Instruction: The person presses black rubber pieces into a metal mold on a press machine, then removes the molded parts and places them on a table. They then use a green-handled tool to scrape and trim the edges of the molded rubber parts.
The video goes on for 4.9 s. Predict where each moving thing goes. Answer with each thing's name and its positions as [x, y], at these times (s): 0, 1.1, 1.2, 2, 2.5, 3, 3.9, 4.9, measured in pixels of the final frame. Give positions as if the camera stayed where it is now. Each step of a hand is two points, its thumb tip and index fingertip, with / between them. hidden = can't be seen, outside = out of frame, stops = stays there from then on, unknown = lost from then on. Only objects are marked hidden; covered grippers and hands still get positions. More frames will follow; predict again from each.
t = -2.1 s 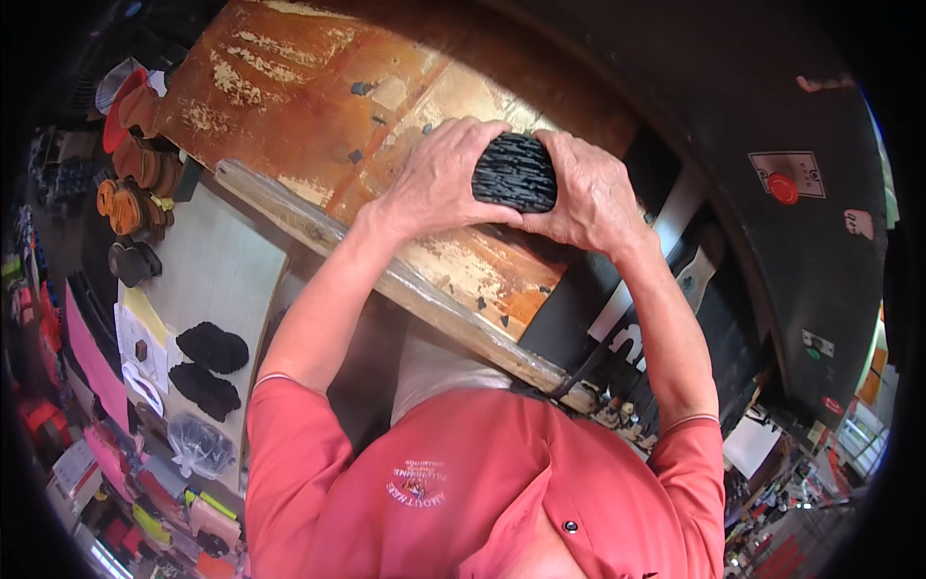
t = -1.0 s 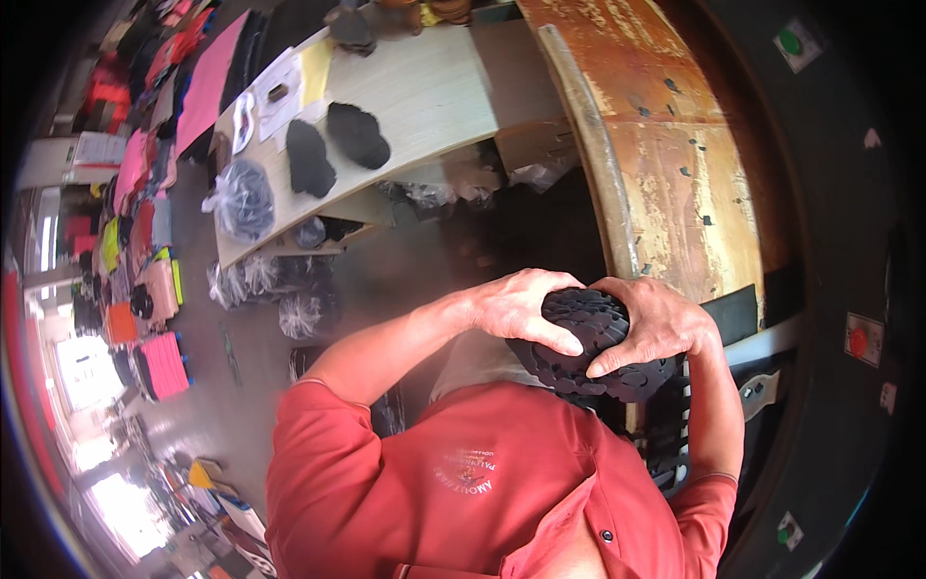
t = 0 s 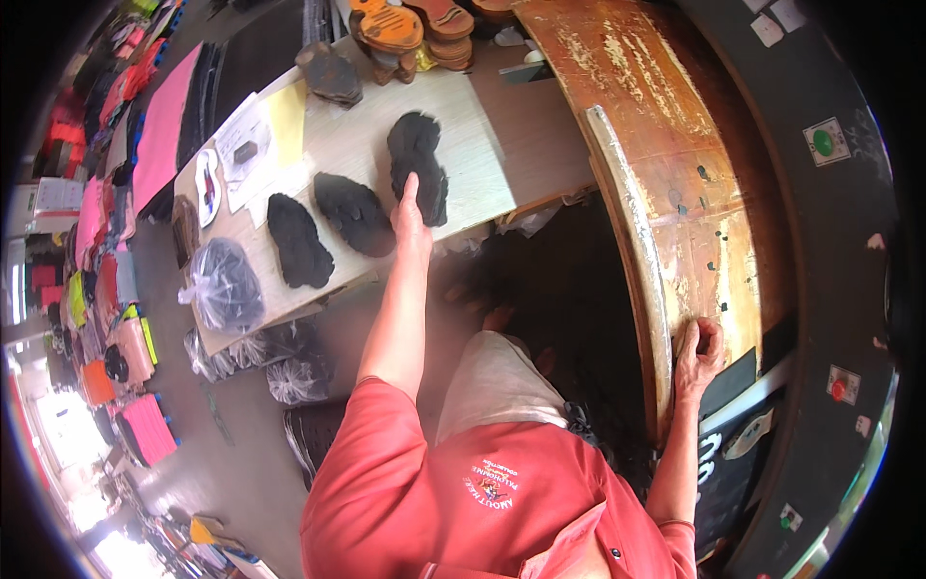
stack of black rubber sole pieces: [418, 164] [326, 143] stops
left hand: [411, 173]/[412, 174] [427, 192]/[408, 193] [526, 206]/[518, 189] [718, 401]/[741, 390] [722, 377]/[743, 357] [732, 355]/[747, 332] [716, 401]/[742, 399] [717, 407]/[740, 408]
right hand: [693, 325]/[694, 325] [680, 316]/[682, 315] [679, 305]/[681, 300] [708, 489]/[717, 495] [718, 480]/[728, 483] [719, 481]/[729, 476] [725, 490]/[744, 487] [729, 420]/[753, 421]

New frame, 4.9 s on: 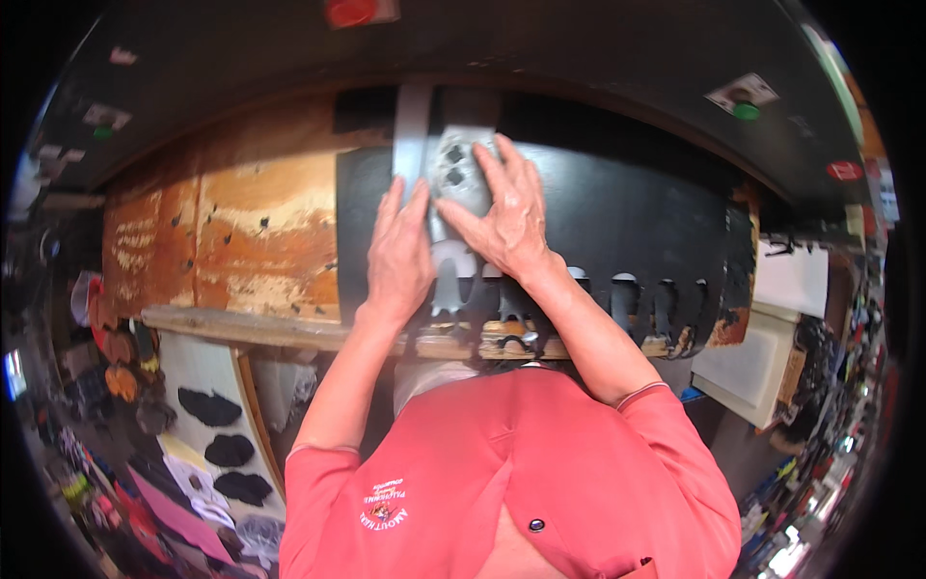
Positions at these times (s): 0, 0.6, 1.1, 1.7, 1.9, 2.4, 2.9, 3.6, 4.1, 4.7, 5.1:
sole-shaped metal cutting die: [463, 162] [460, 189] [460, 189] [460, 189] [460, 189] [460, 189] [494, 177] [515, 174] [513, 174] [514, 174] [541, 179]
black rubber sole cutout: hidden hidden hidden hidden hidden hidden hidden [471, 193] [382, 224] [303, 209] [301, 212]
worn wooden sliding press board: [383, 246] [411, 262] [421, 292] [421, 284] [417, 277] [366, 249] stops
left hand: [416, 225]/[425, 188] [418, 288]/[416, 269] [416, 266]/[411, 270] [418, 263]/[412, 274] [421, 268]/[413, 278] [415, 269]/[412, 263] [418, 234]/[426, 203] [446, 219]/[451, 211] [318, 252]/[327, 247] [291, 244]/[293, 238] [483, 249]/[472, 200]
right hand: [446, 204]/[480, 149] [540, 206]/[569, 166] [699, 247]/[692, 247] [615, 267]/[616, 267] [619, 268]/[618, 270] [485, 213]/[514, 159] [494, 216]/[511, 161] [526, 197]/[521, 157] [526, 201]/[523, 159] [521, 206]/[521, 161] [546, 208]/[549, 163]

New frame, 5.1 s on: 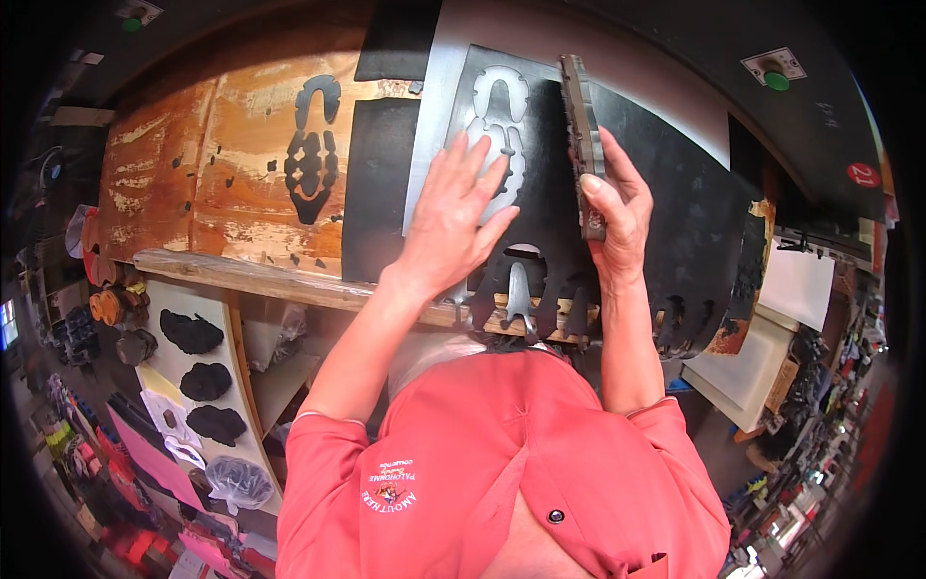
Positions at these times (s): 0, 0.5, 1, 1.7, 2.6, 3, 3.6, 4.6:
sole-shaped metal cutting die: [583, 148] [570, 147] [545, 134] [538, 156] hidden hidden [541, 142] [583, 152]
worn wooden sliding press board: [383, 203] [383, 203] [383, 203] [426, 217] [453, 256] [441, 233] [388, 191] [388, 191]
left hand: [507, 212]/[504, 158] [510, 215]/[503, 161] [484, 202]/[476, 155] [508, 278]/[497, 287] [505, 243]/[483, 259] [504, 254]/[487, 272] [493, 196]/[499, 163] [533, 152]/[517, 128]
right hand: [585, 179]/[591, 132] [546, 197]/[581, 147] [518, 178]/[555, 128] [529, 177]/[565, 128] [644, 256]/[644, 263] [652, 260]/[648, 261] [515, 188]/[547, 136] [591, 189]/[591, 138]

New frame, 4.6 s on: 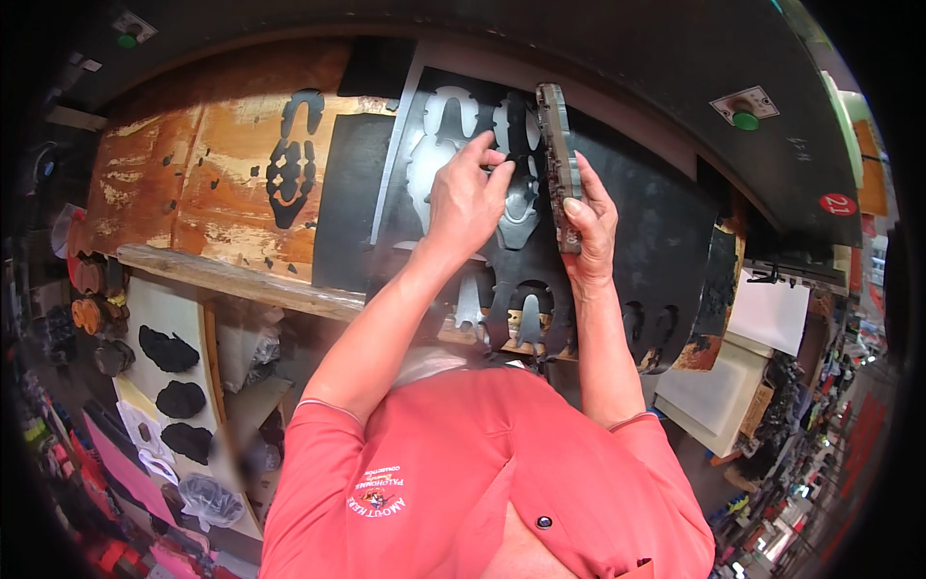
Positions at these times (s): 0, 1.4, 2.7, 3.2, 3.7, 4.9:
sole-shaped metal cutting die: [558, 166] [560, 166] [546, 179] hidden hidden [581, 181]
worn wooden sliding press board: [369, 203] [369, 203] [409, 241] [471, 295] [489, 330] [416, 209]
left hand: [509, 167]/[494, 144] [493, 211]/[494, 164] [490, 298]/[488, 293] [519, 267]/[513, 266] [539, 269]/[526, 265] [521, 192]/[536, 163]
right hand: [566, 201]/[567, 154] [567, 201]/[570, 153] [529, 204]/[563, 163] [730, 259]/[726, 255] [650, 294]/[651, 300] [567, 232]/[593, 183]

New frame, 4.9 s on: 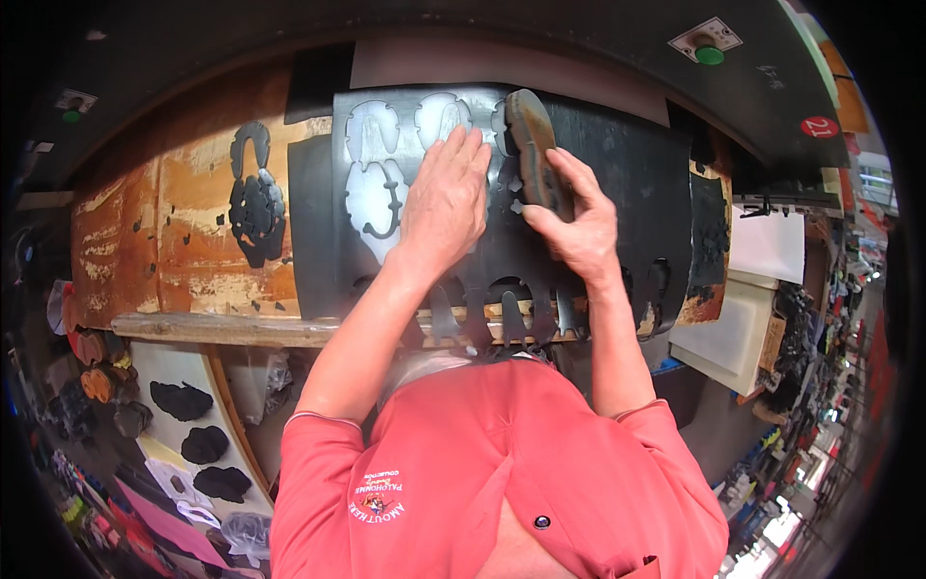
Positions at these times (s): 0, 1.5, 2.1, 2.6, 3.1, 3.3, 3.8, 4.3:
sole-shaped metal cutting die: [534, 156] [583, 163] [566, 161] [560, 160] [658, 195] [769, 237] [694, 205] [658, 196]
large black rubber sheet with cutouts: [514, 224] [514, 224] [514, 224] [514, 224] [509, 208] [515, 200] [500, 203] [517, 207]
black rubber sole cutout: hidden [487, 166] [252, 150] [244, 190] [236, 195] stops
left hand: [475, 179]/[484, 147] [449, 125]/[443, 108] [208, 125]/[203, 109] [210, 166]/[200, 161] [437, 197]/[439, 152] [397, 206]/[406, 165] [380, 207]/[396, 172] [383, 202]/[399, 168]
right hand: [529, 210]/[548, 155] [596, 188]/[574, 141] [583, 196]/[556, 144] [578, 195]/[555, 142] [651, 217]/[629, 164] [776, 283]/[753, 203] [704, 207]/[694, 188] [647, 197]/[656, 185]

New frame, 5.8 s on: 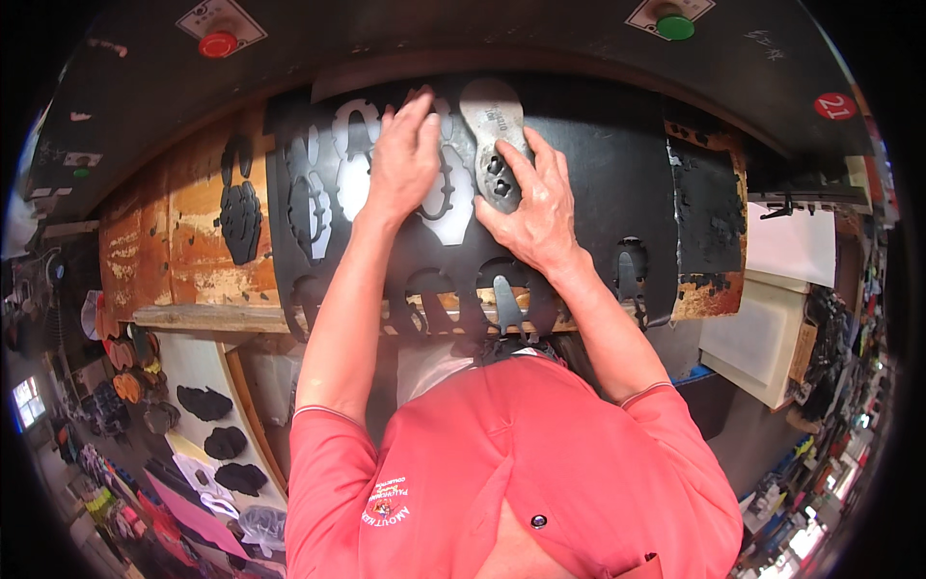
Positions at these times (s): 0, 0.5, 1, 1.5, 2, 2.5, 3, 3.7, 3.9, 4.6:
large black rubber sheet with cutouts: [477, 224] [482, 219] [502, 205] [490, 209] [490, 192] [460, 210] stops
worn wooden sliding press board: [362, 239] [362, 239] [362, 239] [362, 239] [413, 238] [434, 214] [409, 214] [422, 239] [413, 246] [396, 264]
left hand: [430, 120]/[426, 95] [466, 270]/[452, 230] [462, 232]/[432, 220] [496, 270]/[491, 255] [485, 268]/[480, 267] [445, 239]/[429, 244] [409, 223]/[396, 236] [487, 244]/[481, 263] [500, 241]/[493, 256] [515, 245]/[502, 255]
right hand: [484, 199]/[503, 143] [654, 226]/[680, 216] [672, 192]/[679, 181] [655, 181]/[671, 176] [654, 242]/[657, 240] [642, 237]/[645, 240] [637, 242]/[640, 240] [692, 204]/[692, 206] [655, 211]/[651, 211] [606, 234]/[607, 232]

